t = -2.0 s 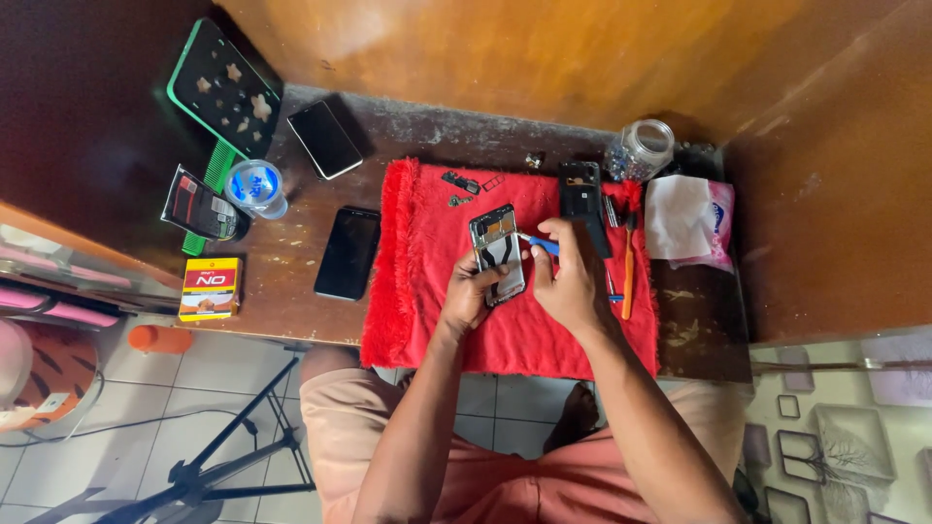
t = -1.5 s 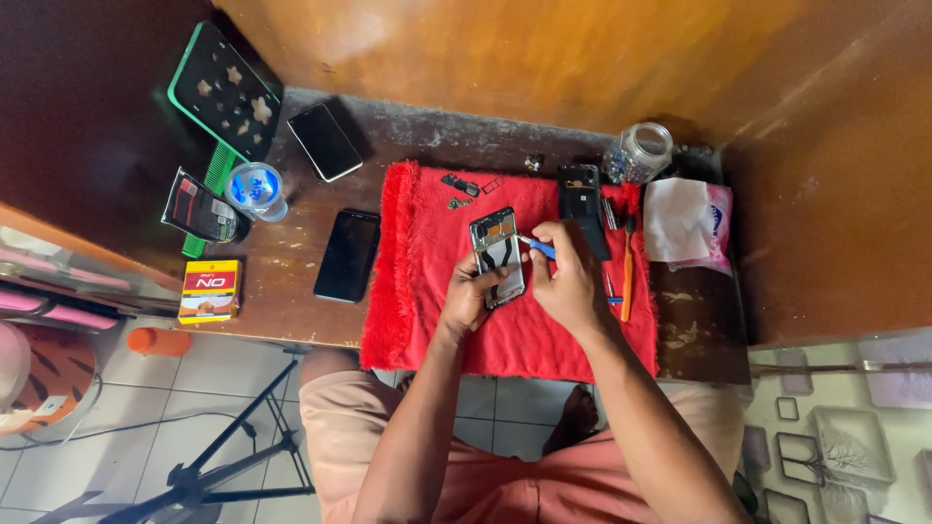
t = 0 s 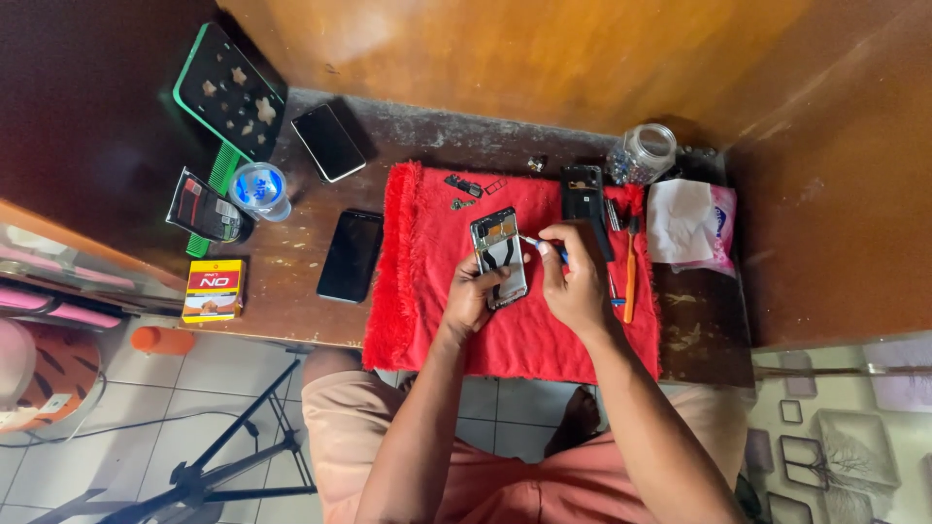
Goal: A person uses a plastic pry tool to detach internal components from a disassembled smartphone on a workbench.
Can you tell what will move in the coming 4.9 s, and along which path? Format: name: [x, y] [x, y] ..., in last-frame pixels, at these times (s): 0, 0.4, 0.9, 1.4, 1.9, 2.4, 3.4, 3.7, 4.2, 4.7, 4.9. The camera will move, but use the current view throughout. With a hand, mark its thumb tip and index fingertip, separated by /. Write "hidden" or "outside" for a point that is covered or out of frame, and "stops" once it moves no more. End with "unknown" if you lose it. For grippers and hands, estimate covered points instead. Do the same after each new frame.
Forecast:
disassembled smartphone: [499, 258] [480, 252] [479, 252] [481, 253] [482, 254] [483, 252] [492, 256] stops
blue-handled pry tool: [548, 249] [555, 225] [546, 236] [546, 234] [556, 212] [566, 199] [568, 208] [552, 239] [551, 244] [527, 261] [519, 265]
left hand: [522, 269]/[513, 252] [501, 262]/[486, 230] [497, 264]/[482, 228] [497, 264]/[484, 230] [499, 263]/[486, 230] [501, 263]/[489, 230] [507, 268]/[500, 232] [514, 263]/[507, 235] [513, 267]/[506, 245] [499, 245]/[501, 242] [499, 244]/[503, 245]
right hand: [541, 245]/[538, 237] [565, 227]/[560, 214] [542, 234]/[536, 220] [541, 238]/[531, 209] [554, 219]/[543, 201] [547, 185]/[545, 185] [565, 217]/[561, 197] [544, 238]/[531, 227] [538, 242]/[547, 230] [518, 265]/[524, 255] [507, 266]/[511, 255]

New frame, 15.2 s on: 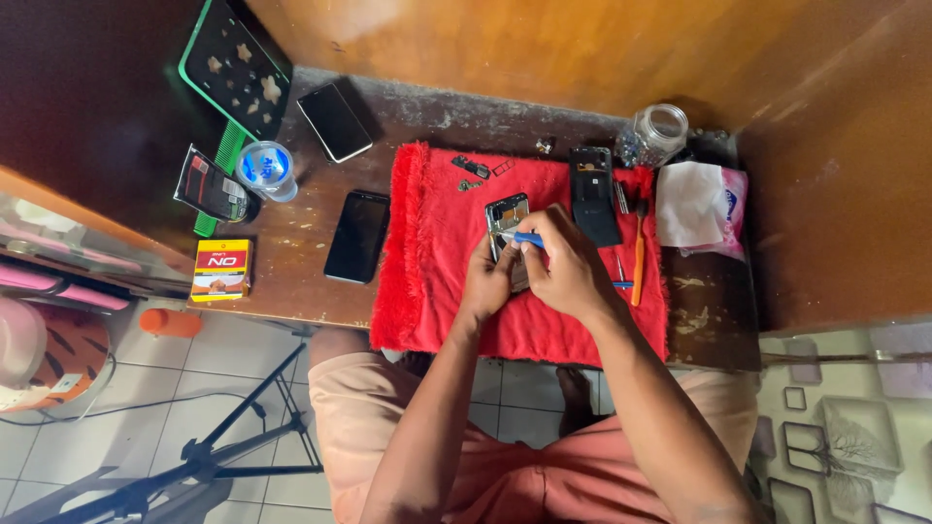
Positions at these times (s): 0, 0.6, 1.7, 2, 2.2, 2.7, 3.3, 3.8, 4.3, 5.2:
disassembled smartphone: [513, 242] [513, 243] [513, 243] [513, 243] [513, 244] [511, 243] [487, 237] stops
blue-handled pry tool: [527, 237] [526, 242] [527, 241] [529, 242] [527, 242] [533, 239] [567, 233] [572, 231] [582, 229] [599, 187]
left hand: [521, 236]/[521, 233] [522, 236]/[522, 239] [523, 237]/[522, 237] [525, 234]/[523, 237] [522, 235]/[522, 235] [523, 234]/[520, 237] [488, 227]/[486, 214] [491, 229]/[490, 215] [495, 229]/[495, 216] [498, 231]/[497, 215]
right hand: [527, 245]/[522, 230] [526, 246]/[519, 234] [527, 244]/[520, 235] [529, 244]/[522, 233] [527, 245]/[522, 236] [530, 240]/[523, 228] [567, 240]/[565, 225] [573, 240]/[570, 212] [592, 202]/[574, 205] [589, 180]/[584, 180]

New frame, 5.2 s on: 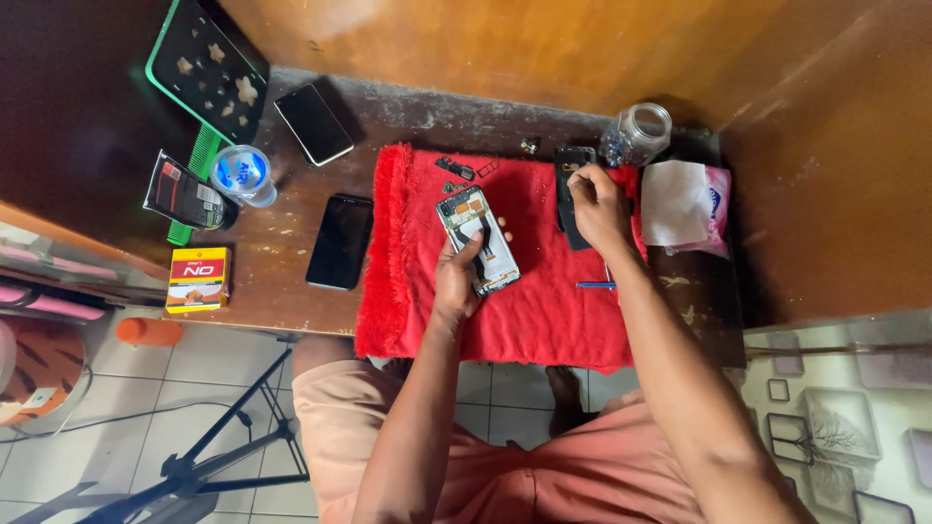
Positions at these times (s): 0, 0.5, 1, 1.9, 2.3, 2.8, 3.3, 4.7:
disassembled smartphone: [478, 240] [479, 241] [479, 237] [491, 251] [491, 252] [490, 254] [495, 255] [498, 255]
blue-handled pry tool: [582, 186] [579, 182] [574, 203] [544, 237] [532, 234] [534, 235] [545, 229] [538, 224]
left hand: [482, 233]/[480, 216] [484, 233]/[485, 219] [484, 233]/[484, 215] [507, 250]/[483, 198] [506, 246]/[493, 217] [508, 247]/[496, 218] [515, 254]/[504, 226] [517, 261]/[506, 233]
right hand: [573, 180]/[568, 179] [562, 166]/[559, 162] [565, 214]/[557, 194] [532, 239]/[537, 224] [517, 234]/[522, 224] [520, 233]/[523, 224] [523, 225]/[531, 220] [540, 218]/[535, 215]

